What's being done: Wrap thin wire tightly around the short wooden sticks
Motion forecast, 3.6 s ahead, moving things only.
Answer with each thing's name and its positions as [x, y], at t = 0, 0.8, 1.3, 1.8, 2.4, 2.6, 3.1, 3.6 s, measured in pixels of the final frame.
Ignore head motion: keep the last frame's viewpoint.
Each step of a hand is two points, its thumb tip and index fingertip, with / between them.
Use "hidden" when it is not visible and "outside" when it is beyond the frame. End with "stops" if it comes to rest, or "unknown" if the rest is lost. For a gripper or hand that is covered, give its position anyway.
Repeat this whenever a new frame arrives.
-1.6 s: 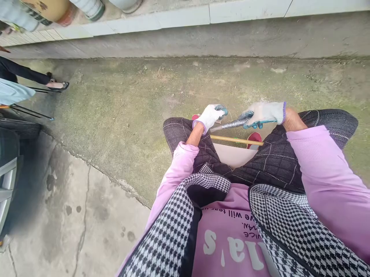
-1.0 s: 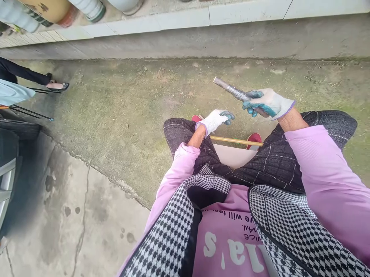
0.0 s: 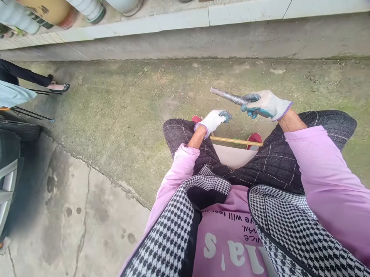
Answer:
wire-wrapped wooden stick: [232, 98] [233, 120] [229, 102] [227, 105] [220, 109] [221, 112] [216, 93] [201, 97]
left hand: [226, 120]/[230, 119] [226, 116]/[227, 116] [230, 117]/[233, 112] [231, 106]/[227, 107] [210, 101]/[204, 95] [216, 119]/[215, 109] [209, 109]/[203, 112] [202, 108]/[203, 113]
right hand: [236, 111]/[237, 105] [240, 126]/[241, 124] [232, 115]/[233, 111] [230, 117]/[232, 113] [230, 114]/[231, 113] [227, 117]/[227, 115] [230, 102]/[225, 95] [219, 113]/[223, 115]

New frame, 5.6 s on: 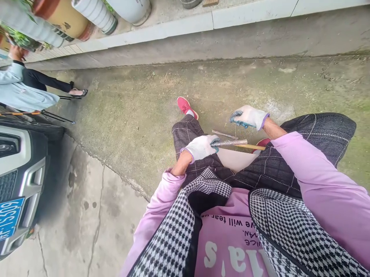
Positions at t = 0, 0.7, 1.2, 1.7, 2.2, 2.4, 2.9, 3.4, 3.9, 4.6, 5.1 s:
wire-wrapped wooden stick: [225, 143] [208, 119] [219, 136] [216, 118] [218, 134] [210, 118] [221, 128] [222, 125] [216, 105] [217, 110] [227, 134]
left hand: [213, 149]/[217, 145] [214, 126]/[209, 125] [216, 146]/[212, 144] [219, 122]/[213, 129] [214, 142]/[212, 141] [212, 126]/[207, 127] [219, 138]/[216, 140] [222, 134]/[214, 138] [226, 127]/[225, 117] [223, 126]/[224, 126] [214, 133]/[214, 132]
right hand: [229, 123]/[231, 124] [222, 129]/[216, 132] [230, 124]/[232, 127] [221, 131]/[222, 135] [228, 132]/[227, 134] [223, 128]/[220, 130] [236, 100]/[233, 100] [229, 124]/[227, 122] [233, 117]/[237, 118] [228, 116]/[234, 120] [239, 134]/[247, 134]

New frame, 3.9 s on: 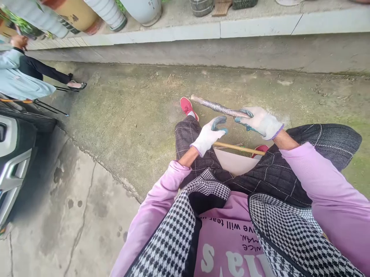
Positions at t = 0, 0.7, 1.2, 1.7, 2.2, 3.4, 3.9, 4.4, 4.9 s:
wire-wrapped wooden stick: [219, 109] [219, 113] [227, 137] [233, 128] [236, 126] [234, 128] [217, 117] [227, 104] [231, 129]
left hand: [226, 130]/[226, 121] [224, 128]/[225, 129] [215, 135]/[215, 135] [217, 132]/[219, 133] [221, 131]/[219, 135] [218, 129]/[217, 129] [221, 120]/[213, 119] [223, 123]/[221, 124] [217, 126]/[215, 127]
right hand: [234, 121]/[238, 122] [230, 119]/[235, 124] [240, 137]/[247, 138] [243, 129]/[246, 131] [252, 126]/[255, 128] [248, 129]/[250, 130] [230, 130]/[229, 129] [234, 115]/[232, 118] [242, 132]/[244, 133]

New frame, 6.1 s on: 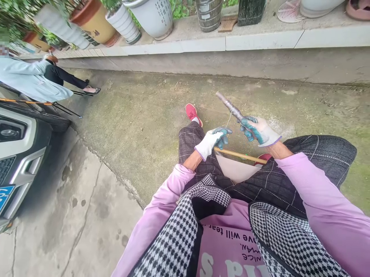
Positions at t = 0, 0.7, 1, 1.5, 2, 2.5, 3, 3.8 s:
wire-wrapped wooden stick: [234, 111] [233, 141] [232, 133] [233, 118] [234, 145] [229, 130] [227, 130] [232, 85]
left hand: [229, 131]/[230, 134] [216, 130]/[217, 130] [222, 129]/[221, 130] [231, 138]/[230, 139] [221, 131]/[218, 133] [233, 139]/[234, 140] [233, 143]/[231, 137] [242, 92]/[235, 91]
right hand: [236, 121]/[239, 123] [246, 145]/[252, 145] [239, 140]/[247, 140] [242, 129]/[241, 135] [245, 148]/[253, 148] [235, 136]/[242, 138] [235, 136]/[244, 141] [243, 97]/[242, 96]

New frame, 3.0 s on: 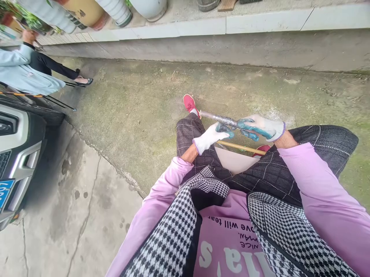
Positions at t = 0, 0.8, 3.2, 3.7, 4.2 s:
wire-wrapped wooden stick: [225, 121] [232, 73] [244, 98] [249, 66] [258, 58]
left hand: [232, 135]/[230, 129] [242, 80]/[235, 79] unknown
right hand: [234, 128]/[243, 132] [243, 87]/[242, 85] [255, 102]/[261, 102] [251, 79]/[259, 81] [258, 71]/[266, 79]

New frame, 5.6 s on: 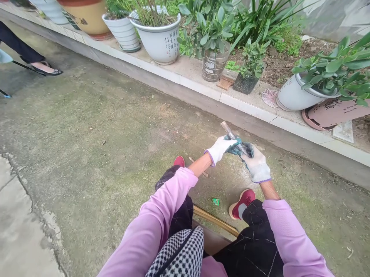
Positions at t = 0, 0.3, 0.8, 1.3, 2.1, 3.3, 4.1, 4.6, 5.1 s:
wire-wrapped wooden stick: [234, 139] [233, 140] [233, 139] [254, 135] [230, 169] [236, 141] [243, 140] [227, 168] [238, 151]
left hand: [242, 143]/[239, 141] [240, 143]/[238, 141] [242, 148]/[237, 142] [243, 153]/[245, 153] [231, 154]/[230, 154] [240, 153]/[237, 151] [239, 150]/[242, 148] [229, 157]/[235, 152] [231, 155]/[229, 157]
right hand: [239, 154]/[240, 147] [238, 154]/[239, 146] [239, 152]/[238, 146] [251, 142]/[251, 144] [238, 178]/[244, 178] [235, 155]/[238, 153] [238, 155]/[243, 154] [235, 179]/[239, 176] [244, 159]/[244, 159]

